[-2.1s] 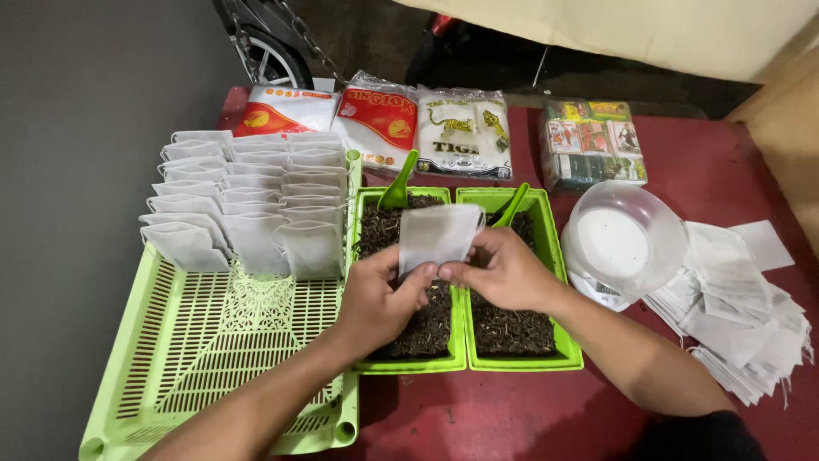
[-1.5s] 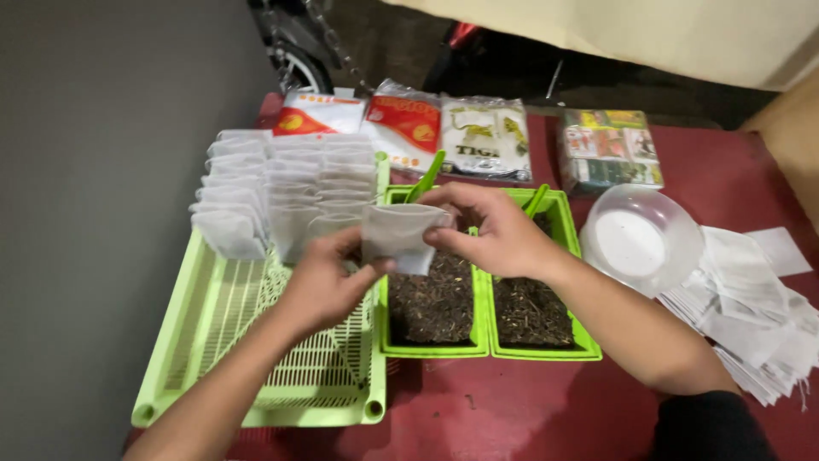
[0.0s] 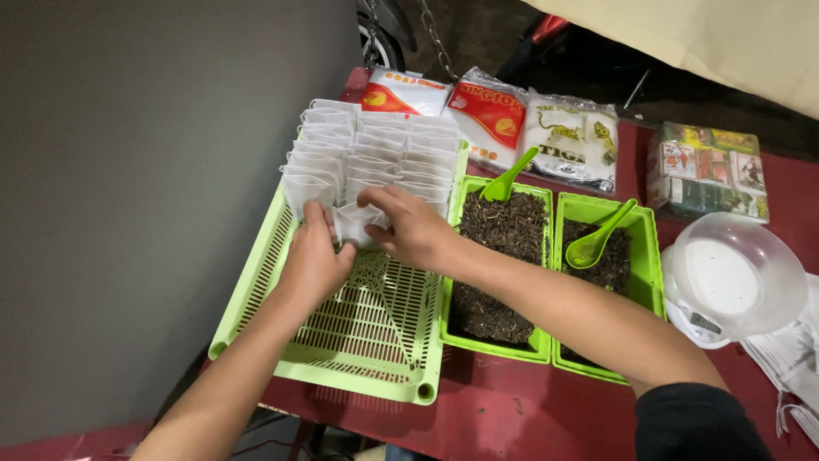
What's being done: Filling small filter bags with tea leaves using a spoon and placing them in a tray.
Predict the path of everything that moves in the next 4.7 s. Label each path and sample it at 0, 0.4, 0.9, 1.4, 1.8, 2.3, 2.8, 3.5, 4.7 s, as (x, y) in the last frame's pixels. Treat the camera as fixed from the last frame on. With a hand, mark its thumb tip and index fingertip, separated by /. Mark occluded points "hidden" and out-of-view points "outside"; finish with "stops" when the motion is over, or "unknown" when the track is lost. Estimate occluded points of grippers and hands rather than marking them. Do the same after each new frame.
filled white filter bag: (356, 224) (357, 220) (357, 217) (356, 213) (357, 213) (361, 212) (360, 211) (359, 210) (413, 218)
left hand: (352, 244)/(330, 224) (359, 259)/(343, 258) (376, 266)/(372, 263) (373, 267)/(368, 255) (374, 270)/(366, 259) (378, 268)/(374, 255) (377, 268)/(371, 246) (367, 249)/(360, 236) (528, 272)/(513, 264)
right hand: (370, 229)/(361, 206) (373, 225)/(372, 219) (377, 222)/(373, 202) (375, 220)/(372, 201) (378, 221)/(371, 202) (406, 208)/(392, 184) (388, 223)/(373, 197) (381, 215)/(379, 206) (544, 261)/(546, 248)

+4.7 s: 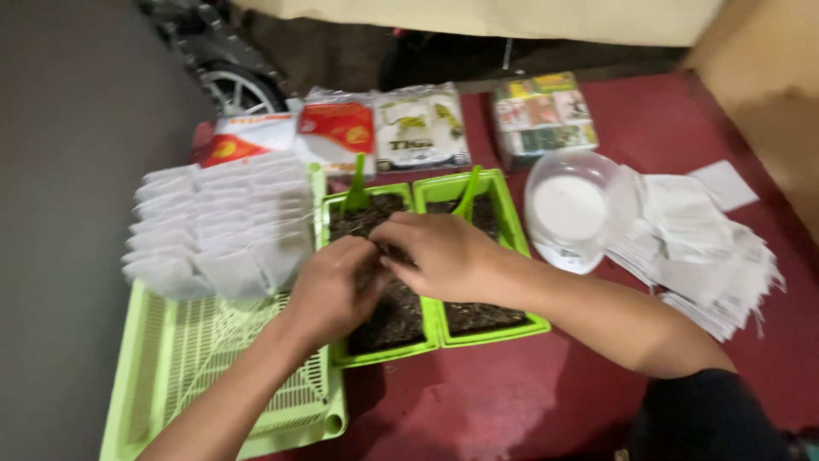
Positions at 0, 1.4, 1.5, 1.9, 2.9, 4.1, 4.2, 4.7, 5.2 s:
empty white filter bag: hidden hidden hidden hidden hidden hidden hidden (709, 234) (716, 203)
left hand: (387, 275)/(371, 272) (662, 245)/(664, 218) (664, 243)/(665, 218) (660, 239)/(659, 219) (659, 225)/(653, 220) (649, 240)/(644, 245) (652, 238)/(648, 242) (685, 221)/(696, 211) (696, 168)/(708, 170)
right hand: (382, 263)/(384, 250) (694, 237)/(680, 219) (690, 239)/(679, 221) (684, 240)/(677, 232) (683, 245)/(677, 247) (684, 252)/(681, 255) (681, 252)/(678, 254) (708, 234)/(710, 226) (712, 205)/(733, 179)

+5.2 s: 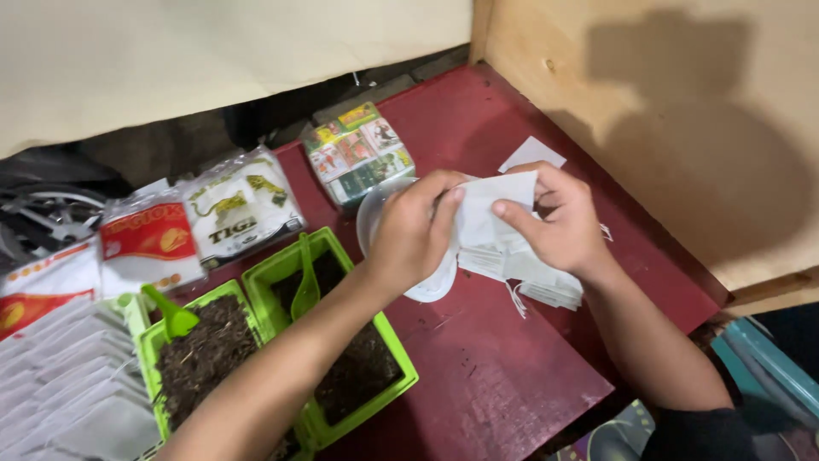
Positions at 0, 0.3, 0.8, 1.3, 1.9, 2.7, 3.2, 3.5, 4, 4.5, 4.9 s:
empty white filter bag: (493, 210) (352, 272) (241, 318) (262, 343) (275, 346) (276, 365) (271, 359) (282, 364) (289, 379) (297, 380) (286, 359)
left hand: (458, 189)/(470, 186) (336, 290)/(321, 250) (242, 336)/(265, 348) (201, 351)/(233, 322) (248, 356)/(261, 350) (266, 359)/(273, 362) (269, 361)/(275, 366) (275, 358)/(283, 364) (280, 363)/(288, 374) (290, 369)/(298, 373) (275, 356)/(284, 358)
right hand: (497, 208)/(502, 180) (346, 265)/(348, 251) (283, 354)/(247, 298) (283, 329)/(280, 325) (284, 338)/(273, 319) (273, 349)/(268, 336) (276, 365)/(261, 342) (288, 360)/(267, 351) (306, 344)/(282, 357) (305, 360)/(290, 370) (303, 326)/(298, 322)

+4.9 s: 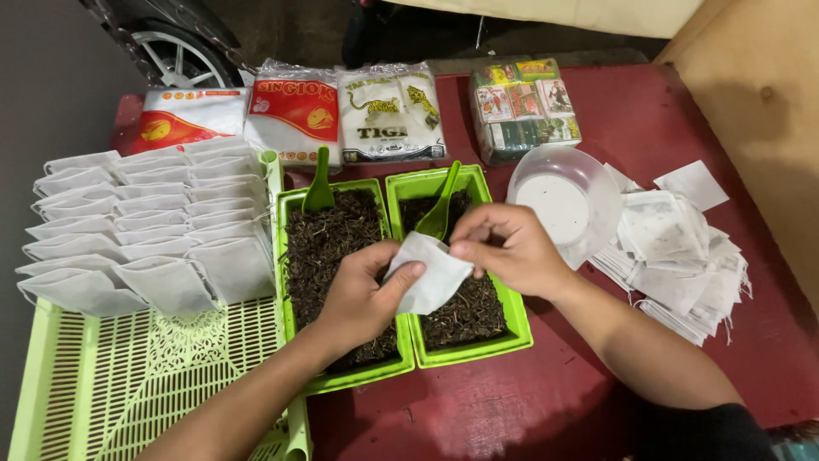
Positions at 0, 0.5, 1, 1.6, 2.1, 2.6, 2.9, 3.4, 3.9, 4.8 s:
empty white filter bag: (427, 273) (421, 267) (424, 287) (405, 245) (392, 247) (400, 250) (401, 250) (405, 268) (401, 272) (395, 270)
left hand: (419, 266)/(421, 271) (412, 260)/(415, 262) (430, 282)/(423, 276) (423, 266)/(390, 206) (408, 276)/(393, 207) (407, 270)/(393, 213) (408, 281)/(398, 212) (413, 296)/(420, 225) (414, 287)/(417, 235) (410, 277)/(408, 256)
right hand: (457, 249)/(451, 243) (444, 261)/(437, 250) (448, 259)/(448, 259) (433, 238)/(425, 246) (432, 264)/(403, 232) (424, 269)/(418, 267) (423, 286)/(415, 278) (421, 300)/(407, 292) (427, 294)/(420, 300) (420, 283)/(396, 281)

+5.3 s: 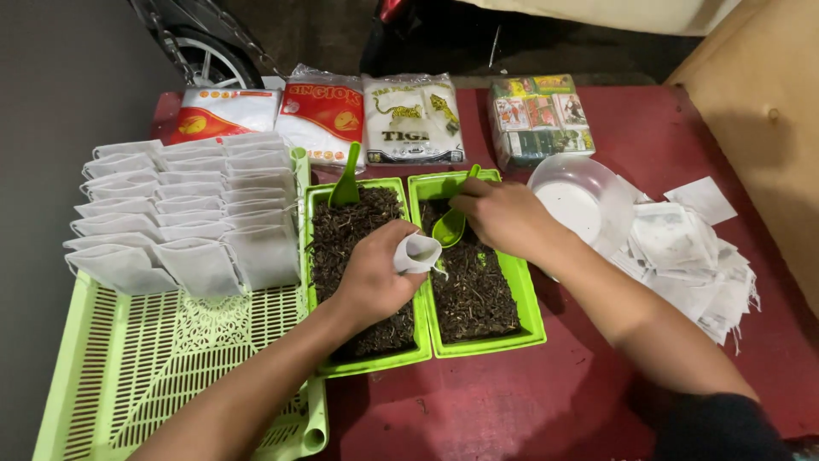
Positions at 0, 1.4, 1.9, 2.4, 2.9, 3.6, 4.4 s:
green plastic spoon: (457, 214) (477, 222) (477, 216) (471, 238) (476, 237) (500, 239) (503, 276)
left hand: (421, 262)/(422, 240) (434, 263)/(426, 234) (435, 272)/(440, 253) (434, 268)/(439, 248) stops
right hand: (468, 215)/(461, 211) (471, 231)/(467, 225) (477, 213)/(478, 204) (466, 237)/(463, 234) (467, 233)/(463, 231) (497, 232)/(490, 233) (498, 281)/(485, 278)

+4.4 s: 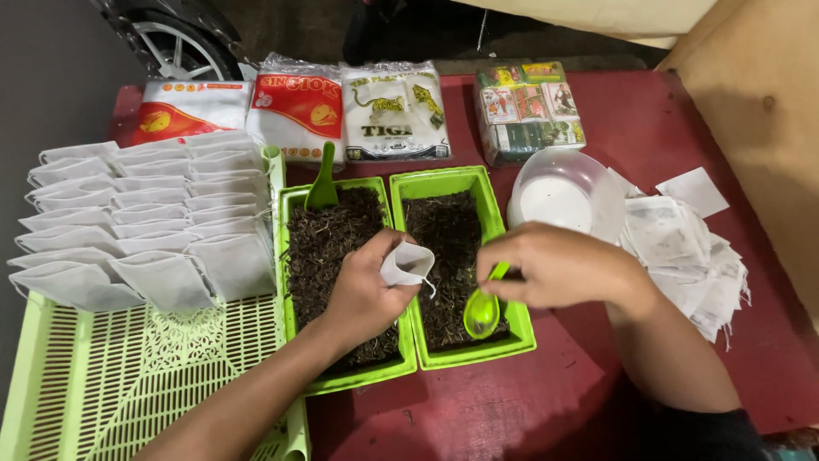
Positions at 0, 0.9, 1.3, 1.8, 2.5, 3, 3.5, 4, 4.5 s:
empty white filter bag: (407, 264) (407, 264) (406, 263) (406, 262) (404, 261) (382, 250) (397, 252) stops
green plastic spoon: (486, 300) (467, 292) (460, 218) (470, 220) (475, 204) (468, 196) (445, 199) (447, 230) (446, 258)
left hand: (411, 273)/(417, 250) (409, 272)/(415, 248) (410, 273)/(414, 249) (410, 274)/(415, 247) (414, 276)/(413, 251) (405, 253)/(396, 238) (412, 269)/(406, 245) stops
right hand: (485, 287)/(471, 283) (466, 274)/(450, 266) (474, 215)/(471, 202) (483, 217)/(482, 207) (491, 206)/(490, 187) (476, 197)/(478, 185) (457, 205)/(454, 197) (455, 225)/(450, 225) (449, 252)/(441, 252)

